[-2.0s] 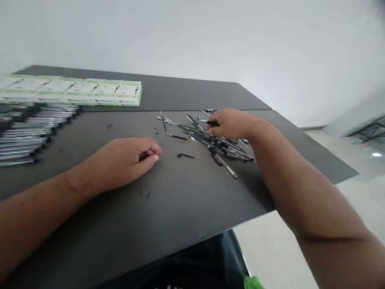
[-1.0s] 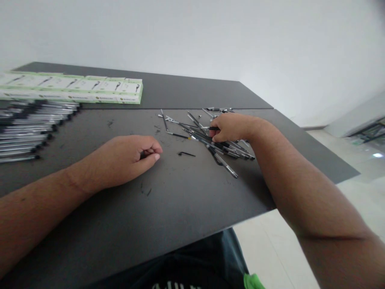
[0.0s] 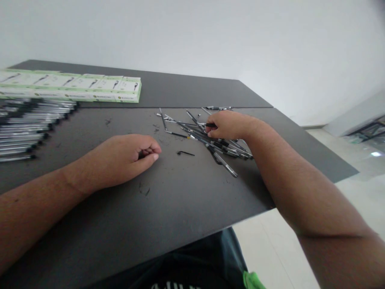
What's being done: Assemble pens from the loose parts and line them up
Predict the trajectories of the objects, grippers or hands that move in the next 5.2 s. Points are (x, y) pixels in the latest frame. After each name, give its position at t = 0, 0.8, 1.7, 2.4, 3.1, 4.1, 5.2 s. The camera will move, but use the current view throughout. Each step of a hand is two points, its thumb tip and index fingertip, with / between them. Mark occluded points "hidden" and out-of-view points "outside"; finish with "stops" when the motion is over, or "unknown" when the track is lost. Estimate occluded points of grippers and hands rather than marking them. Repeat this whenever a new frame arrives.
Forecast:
clear pen with black grip: (211, 125) (214, 124) (233, 143) (205, 129) (204, 127) (203, 123) (205, 121)
right hand: (212, 135)/(210, 134) (213, 134)/(215, 135) (232, 151)/(234, 151) (207, 136)/(205, 135) (206, 131)/(206, 131) (205, 128)/(201, 129) (202, 129)/(199, 129)

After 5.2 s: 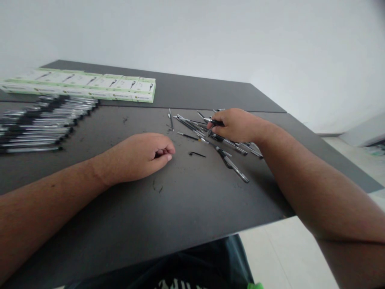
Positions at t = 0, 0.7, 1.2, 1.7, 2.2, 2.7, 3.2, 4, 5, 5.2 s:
clear pen with black grip: (217, 123) (194, 144) (198, 132) (198, 133) (197, 136) (194, 141) (193, 141) (189, 145) (184, 136) (184, 136)
clear pen cap with black clip: hidden (171, 149) (172, 139) (167, 129) (173, 133) (176, 141) (176, 141) (175, 145) (162, 137) (161, 136)
bunch of black pen caps: (159, 153) (162, 150) (159, 142) hidden hidden hidden hidden hidden hidden hidden
left hand: (169, 157)/(169, 157) (179, 155)/(177, 146) (172, 147)/(179, 135) (165, 128)/(165, 125) (171, 136)/(168, 133) (177, 146)/(174, 141) (178, 148)/(175, 144) (175, 151)/(180, 144) (168, 140)/(169, 137) (166, 140)/(169, 134)
right hand: (214, 130)/(210, 130) (189, 153)/(182, 149) (194, 142)/(189, 135) (196, 135)/(192, 137) (194, 140)/(190, 140) (192, 144)/(187, 145) (193, 144)/(191, 145) (191, 148)/(188, 149) (195, 139)/(194, 137) (195, 138)/(196, 142)

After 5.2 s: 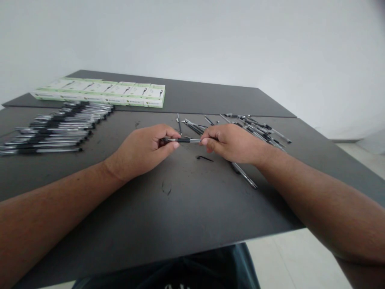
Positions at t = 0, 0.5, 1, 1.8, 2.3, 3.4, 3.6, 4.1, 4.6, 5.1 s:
clear pen with black grip: (192, 140) (192, 141) (192, 140) (191, 147) (189, 146) (190, 148) (189, 153) (166, 165) (48, 171) (42, 156)
clear pen cap with black clip: (170, 140) (170, 141) (172, 140) (172, 145) (173, 146) (173, 147) (175, 152) hidden hidden hidden
left hand: (175, 144)/(178, 138) (176, 145)/(177, 140) (176, 145)/(176, 140) (177, 148)/(179, 145) (179, 149)/(181, 146) (179, 151)/(182, 147) (182, 156)/(186, 152) (152, 158)/(154, 158) (40, 168)/(46, 165) (28, 158)/(29, 157)
right hand: (202, 143)/(203, 147) (203, 142)/(202, 140) (202, 142)/(202, 143) (201, 150)/(200, 148) (203, 149)/(202, 147) (201, 150)/(200, 148) (199, 155)/(197, 152) (203, 141)/(201, 138) stops

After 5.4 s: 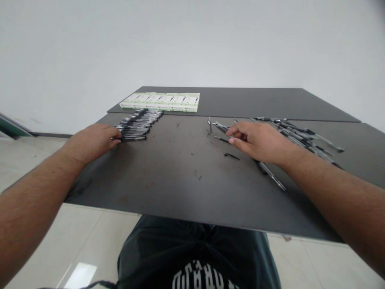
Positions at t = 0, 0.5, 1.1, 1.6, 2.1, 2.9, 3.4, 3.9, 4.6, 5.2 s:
clear pen with black grip: hidden hidden hidden hidden (255, 143) (254, 129) (255, 127) (264, 125) (268, 129) (274, 125)
left hand: (124, 140)/(119, 140) (134, 138)/(131, 137) (214, 146)/(212, 147) (210, 150)/(209, 150) (210, 151)/(210, 151) stops
right hand: (232, 140)/(228, 136) (235, 135)/(231, 131) (259, 120)/(254, 119) (269, 133)/(267, 135) (262, 147)/(258, 146) (257, 134)/(253, 135) (256, 132)/(251, 132) (262, 132)/(259, 132) (269, 138)/(267, 140) (274, 134)/(270, 135)

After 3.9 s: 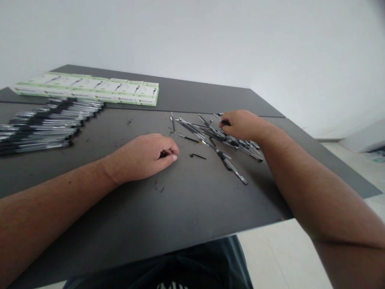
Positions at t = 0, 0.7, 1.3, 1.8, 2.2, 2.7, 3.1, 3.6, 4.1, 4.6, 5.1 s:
clear pen with black grip: (226, 122) (229, 126) (234, 122) (239, 120) (244, 117) (254, 113) (251, 115) (248, 118) (242, 118) (260, 110) (256, 115)
right hand: (225, 129)/(222, 129) (231, 135)/(229, 136) (235, 131)/(231, 132) (239, 128)/(237, 130) (243, 125)/(241, 127) (253, 122)/(250, 125) (251, 124)/(247, 125) (247, 125)/(243, 128) (241, 127)/(237, 127) (258, 118)/(253, 118) (253, 124)/(249, 125)

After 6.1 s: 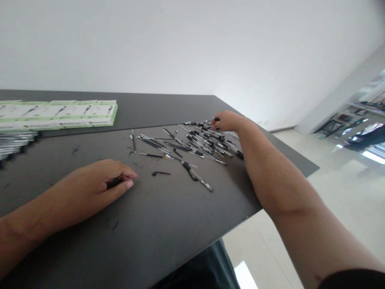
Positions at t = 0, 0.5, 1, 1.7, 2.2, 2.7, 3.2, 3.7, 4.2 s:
clear pen with black grip: (217, 119) (221, 118) (221, 117) (220, 117) (195, 121) (181, 136) (177, 148) (179, 151) (181, 151)
right hand: (216, 127)/(213, 126) (221, 125)/(218, 125) (221, 125)/(217, 125) (219, 124)/(216, 124) (193, 124)/(191, 128) (178, 142)/(179, 142) (179, 156)/(179, 156) (181, 159)/(182, 157) (183, 155)/(186, 155)

